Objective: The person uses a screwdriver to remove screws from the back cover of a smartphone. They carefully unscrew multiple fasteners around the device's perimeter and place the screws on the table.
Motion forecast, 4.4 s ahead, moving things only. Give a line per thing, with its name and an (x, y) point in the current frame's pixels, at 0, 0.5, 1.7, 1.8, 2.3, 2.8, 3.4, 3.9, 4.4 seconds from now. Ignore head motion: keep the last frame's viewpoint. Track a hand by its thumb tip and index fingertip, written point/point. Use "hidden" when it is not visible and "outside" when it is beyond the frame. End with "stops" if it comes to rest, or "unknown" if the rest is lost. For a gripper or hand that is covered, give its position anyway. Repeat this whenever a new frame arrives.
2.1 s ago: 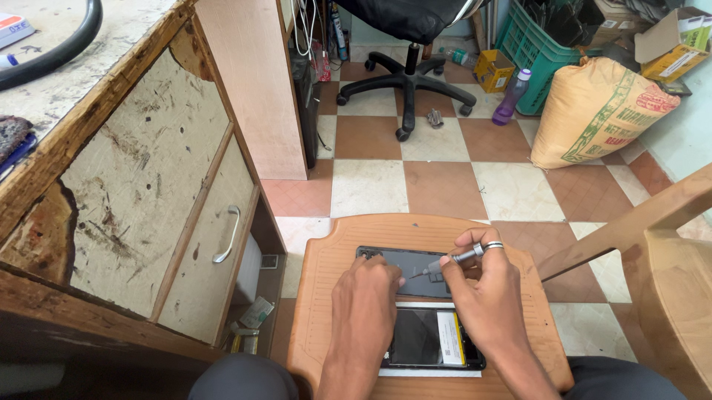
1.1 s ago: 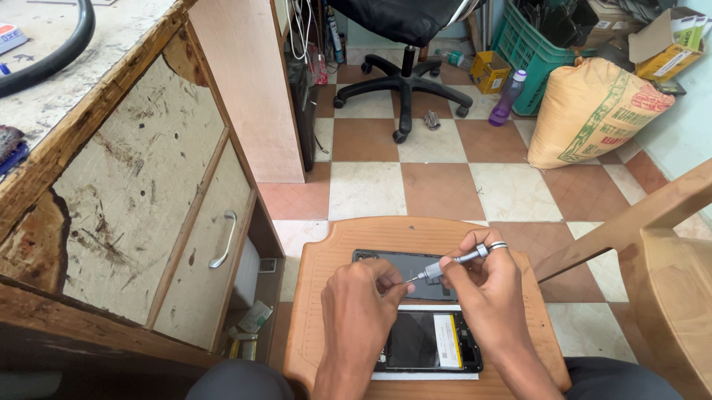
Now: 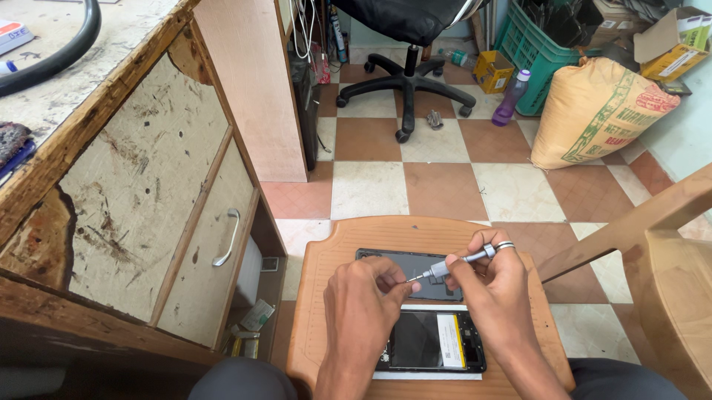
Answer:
silver precision screwdriver: (455, 262) (456, 265) (420, 329) (420, 329) (405, 350) (410, 350) (408, 351) (407, 353) (412, 348)
left hand: (414, 286)/(399, 284) (419, 292)/(403, 289) (348, 314)/(355, 307) stops
right hand: (452, 257)/(468, 252) (432, 266)/(459, 256) (405, 342)/(418, 326) (406, 343)/(416, 322) (400, 368)/(392, 334) (387, 360)/(400, 335) (404, 356)/(389, 322) (407, 367)/(400, 344) (404, 354)/(404, 334)

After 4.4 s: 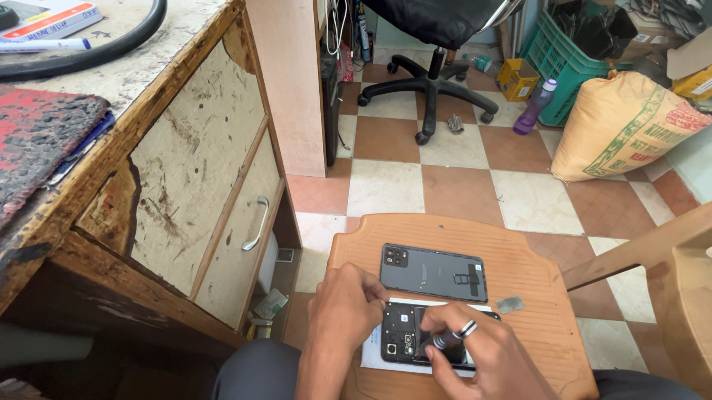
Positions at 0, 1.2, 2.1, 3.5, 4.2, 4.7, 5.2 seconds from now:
silver precision screwdriver: (439, 342) (455, 308) (424, 324) (429, 326) (430, 325) (408, 352) (410, 339)
left hand: (378, 307)/(382, 300) (381, 309)/(381, 297) (370, 343)/(373, 306) (382, 352)/(375, 308) (383, 350)/(377, 307) (382, 350)/(380, 303) (381, 329)/(380, 305)
right hand: (430, 347)/(432, 327) (441, 309)/(471, 299) (414, 342)/(441, 311) (418, 341)/(447, 317) (415, 338)/(448, 316) (390, 351)/(405, 343) (406, 344)/(398, 304)

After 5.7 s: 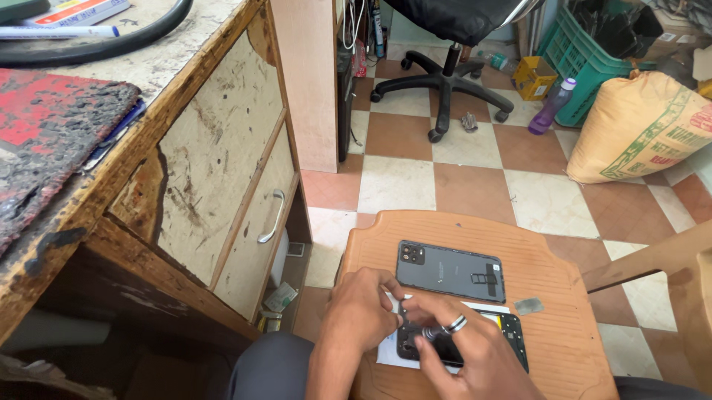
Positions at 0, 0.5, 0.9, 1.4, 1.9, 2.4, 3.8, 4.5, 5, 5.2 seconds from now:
silver precision screwdriver: (427, 333) (425, 337) (425, 340) (500, 290) (497, 281) (486, 283) (500, 280) (503, 282) stops
left hand: (396, 325)/(396, 300) (397, 326)/(396, 303) (396, 324)/(396, 302) (390, 321)/(392, 302) (393, 316)/(392, 301) (433, 291)/(426, 277) (452, 286)/(444, 268) (459, 290)/(449, 262) (458, 298)/(454, 263) (463, 301)/(457, 265)
right hand: (418, 340)/(414, 297) (415, 340)/(407, 297) (414, 352)/(406, 298) (481, 287)/(498, 281) (483, 281)/(499, 275) (488, 282)/(506, 279) (506, 277)/(523, 275) (508, 278)/(525, 278) (497, 280)/(518, 277) (503, 277)/(525, 278)

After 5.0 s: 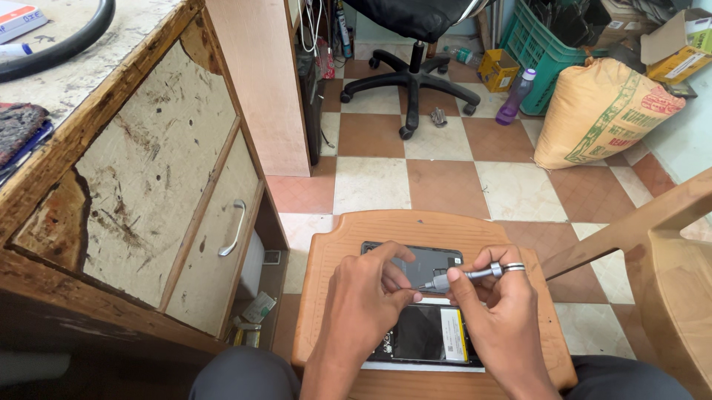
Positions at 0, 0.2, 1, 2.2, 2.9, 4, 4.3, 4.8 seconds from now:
silver precision screwdriver: (462, 277) (464, 279) (414, 323) (404, 343) (397, 348) (388, 349) stops
left hand: (416, 296)/(410, 262) (421, 300)/(413, 263) (352, 319)/(358, 289) (351, 318)/(361, 291) (353, 316)/(363, 292) (358, 323)/(367, 296) (371, 329)/(367, 299) (370, 326)/(371, 301)
right hand: (454, 275)/(475, 270) (460, 271)/(482, 270) (404, 333)/(411, 307) (397, 355)/(395, 333) (380, 358)/(387, 335) (383, 356)/(375, 332) (375, 352)/(370, 326) (381, 354)/(380, 337)

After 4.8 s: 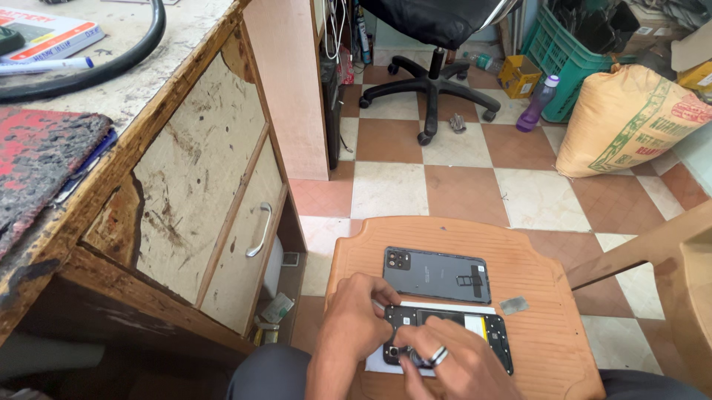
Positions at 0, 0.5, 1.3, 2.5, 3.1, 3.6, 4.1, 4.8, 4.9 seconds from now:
silver precision screwdriver: (414, 356) (419, 348) (476, 283) (444, 316) (445, 317) (447, 315) (447, 318) (421, 323) (412, 323)
right hand: (406, 358)/(405, 341) (417, 360)/(404, 330) (460, 283)/(477, 274) (431, 317)/(457, 304) (430, 317)/(458, 307) (429, 314)/(458, 306) (430, 316)/(460, 310) (408, 327)/(409, 302) (391, 318)/(398, 304)

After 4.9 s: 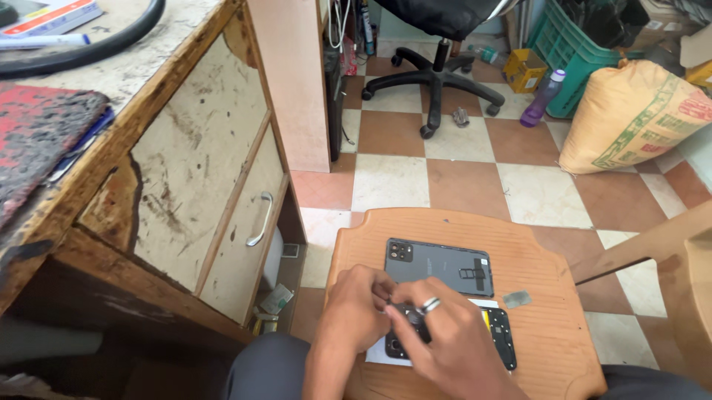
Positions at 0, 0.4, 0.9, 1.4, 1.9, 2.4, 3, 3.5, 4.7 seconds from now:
silver precision screwdriver: (411, 313) (415, 312) (418, 311) (416, 318) (427, 321) (544, 276) hidden hidden hidden
black SIM card tray: (473, 273) (473, 273) (473, 273) (473, 273) (473, 273) (473, 273) (473, 273) (474, 271) (499, 283)
left hand: (389, 314)/(392, 293) (382, 318)/(384, 289) (380, 316)/(387, 293) (382, 319)/(388, 295) (388, 315)/(388, 294) (376, 315)/(385, 296) (458, 372)/(451, 298) (436, 373)/(438, 302) (433, 323)/(438, 310)
right hand: (389, 309)/(397, 295) (410, 321)/(402, 284) (407, 318)/(404, 281) (405, 326)/(400, 293) (404, 313)/(424, 315) (541, 279)/(552, 272) (484, 281)/(481, 263) (482, 282)/(483, 274) (484, 283)/(495, 285)

